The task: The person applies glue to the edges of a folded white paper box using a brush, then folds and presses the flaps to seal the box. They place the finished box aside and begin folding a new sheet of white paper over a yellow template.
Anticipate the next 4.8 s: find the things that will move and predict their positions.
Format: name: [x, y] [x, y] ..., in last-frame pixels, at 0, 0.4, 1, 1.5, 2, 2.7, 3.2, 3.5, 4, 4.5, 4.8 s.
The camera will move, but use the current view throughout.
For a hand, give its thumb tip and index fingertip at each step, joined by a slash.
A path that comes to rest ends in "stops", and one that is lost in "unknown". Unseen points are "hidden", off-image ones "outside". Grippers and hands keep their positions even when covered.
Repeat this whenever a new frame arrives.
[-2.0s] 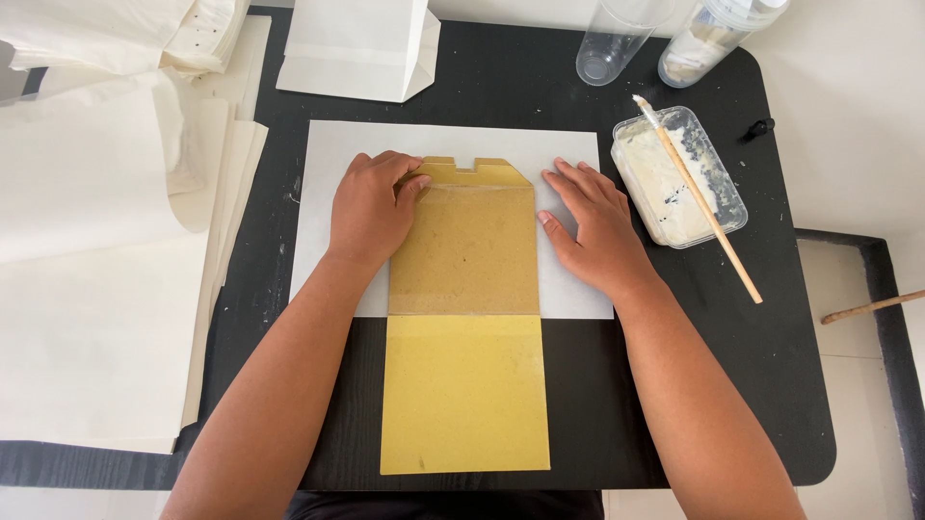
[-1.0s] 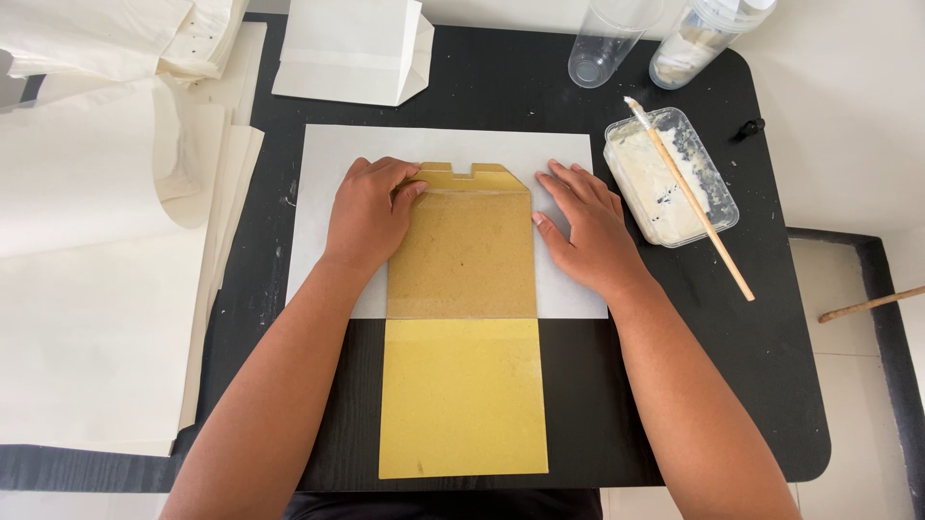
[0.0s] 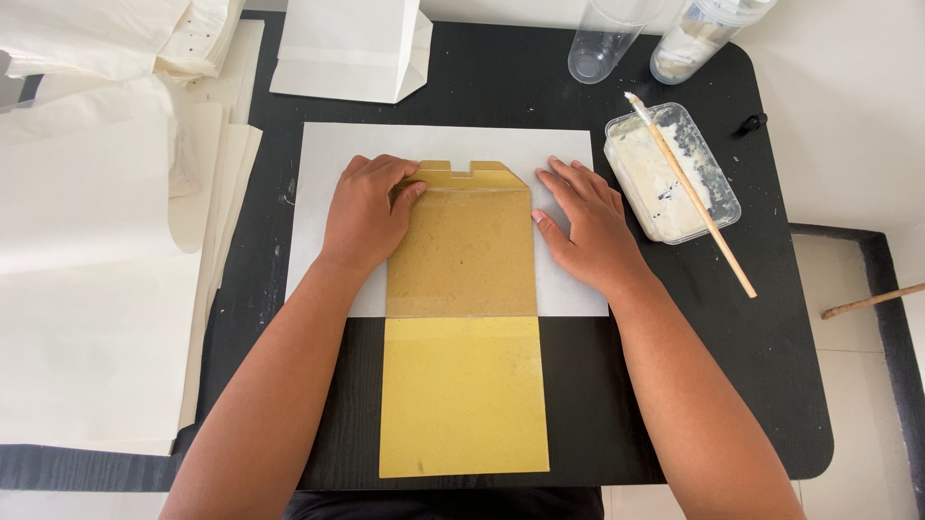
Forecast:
left hand: [416, 180]/[413, 179] [473, 229]/[474, 189] [481, 233]/[474, 184] [480, 233]/[474, 186] [481, 233]/[473, 187] [480, 232]/[473, 188] [481, 232]/[473, 187] [481, 231]/[473, 186] [481, 232]/[473, 186] [479, 232]/[473, 186] [463, 217]/[470, 181]
right hand: [535, 214]/[537, 177] [535, 213]/[546, 172] [535, 208]/[553, 160] [556, 223]/[582, 156] [554, 225]/[577, 181] [558, 233]/[578, 195] [574, 215]/[593, 153] [578, 212]/[607, 168] [575, 218]/[589, 230] [528, 219]/[540, 242] [480, 216]/[495, 238]

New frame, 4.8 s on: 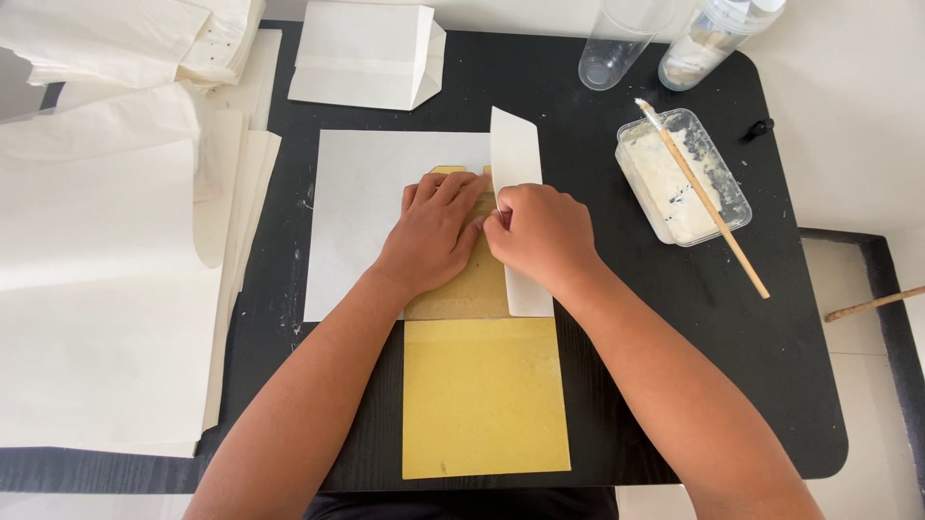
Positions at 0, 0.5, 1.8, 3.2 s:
white paper sheet: [454, 149] [457, 148] [506, 153] [509, 204]
left hand: [482, 220]/[487, 185] [478, 212]/[490, 193] [535, 241]/[548, 196] [499, 310]/[500, 263]
right hand: [499, 219]/[515, 240] [494, 228]/[497, 236] [539, 309]/[561, 234] [520, 320]/[530, 223]

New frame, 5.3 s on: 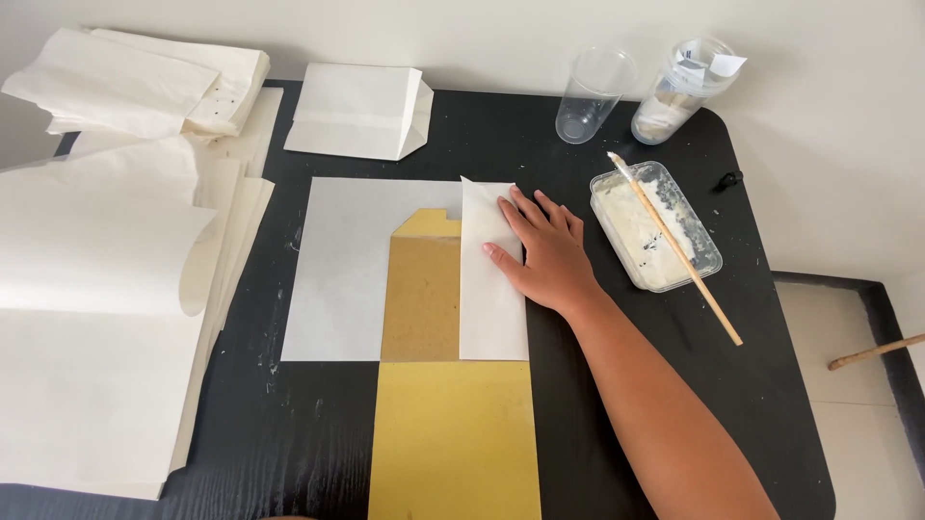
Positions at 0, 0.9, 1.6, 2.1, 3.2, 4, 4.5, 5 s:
white paper sheet: [486, 231] [476, 241] [472, 234] [483, 247] [371, 256] [361, 271] [370, 261] [462, 315]
left hand: outside [471, 320]/[471, 278] [484, 333]/[479, 276] [479, 333]/[476, 275] [353, 251]/[328, 207] [335, 260]/[322, 240] [351, 217]/[359, 233] [460, 252]/[463, 261]
right hand: [490, 247]/[501, 204] [487, 245]/[478, 208] [473, 255]/[473, 211] [498, 231]/[514, 187] unknown

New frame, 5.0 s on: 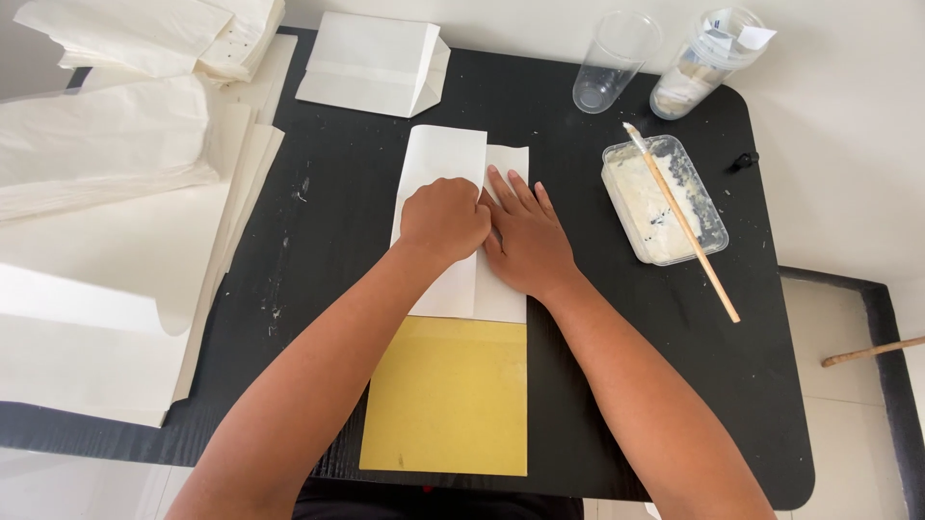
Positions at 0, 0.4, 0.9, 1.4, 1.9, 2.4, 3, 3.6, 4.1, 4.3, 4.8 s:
white paper sheet: [462, 277] [469, 274] [473, 228] [500, 240] [516, 239] [510, 247] [514, 244] [516, 244] [513, 253] [514, 251] [523, 243]
yellow cardboard template: [449, 331] [449, 331] [449, 331] [494, 344] [518, 349] stops
left hand: [465, 214]/[467, 224] [452, 239]/[470, 228] [466, 248]/[454, 192] [503, 260]/[485, 201] [513, 251]/[507, 203] [523, 197]/[504, 154] [474, 324]/[474, 261] [503, 205]/[492, 155] [549, 208]/[545, 162] [545, 214]/[539, 163] [482, 323]/[489, 275]
right hand: [482, 226]/[473, 187] [488, 222]/[484, 178] [491, 215]/[498, 171] [522, 239]/[527, 195] [529, 269]/[525, 231] [533, 268]/[527, 231] [533, 267]/[530, 230] [536, 264]/[531, 229] [534, 266]/[533, 228] [533, 266]/[532, 228] [555, 262]/[551, 227]

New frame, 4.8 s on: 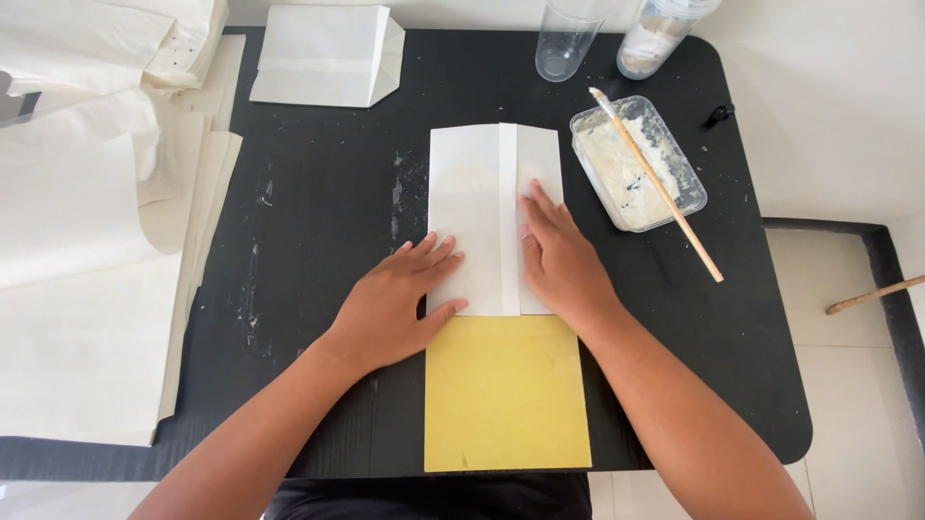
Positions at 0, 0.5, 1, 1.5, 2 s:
white paper sheet: [494, 222] [487, 220] [440, 186] [392, 210] [412, 168]
left hand: [460, 308]/[463, 258] [461, 308]/[452, 229] [410, 283]/[408, 209] [331, 270]/[323, 213] [449, 248]/[425, 202]
right hand: [530, 238]/[523, 203] [516, 239]/[509, 207] [473, 274]/[503, 204] [479, 269]/[504, 205] [500, 248]/[508, 198]

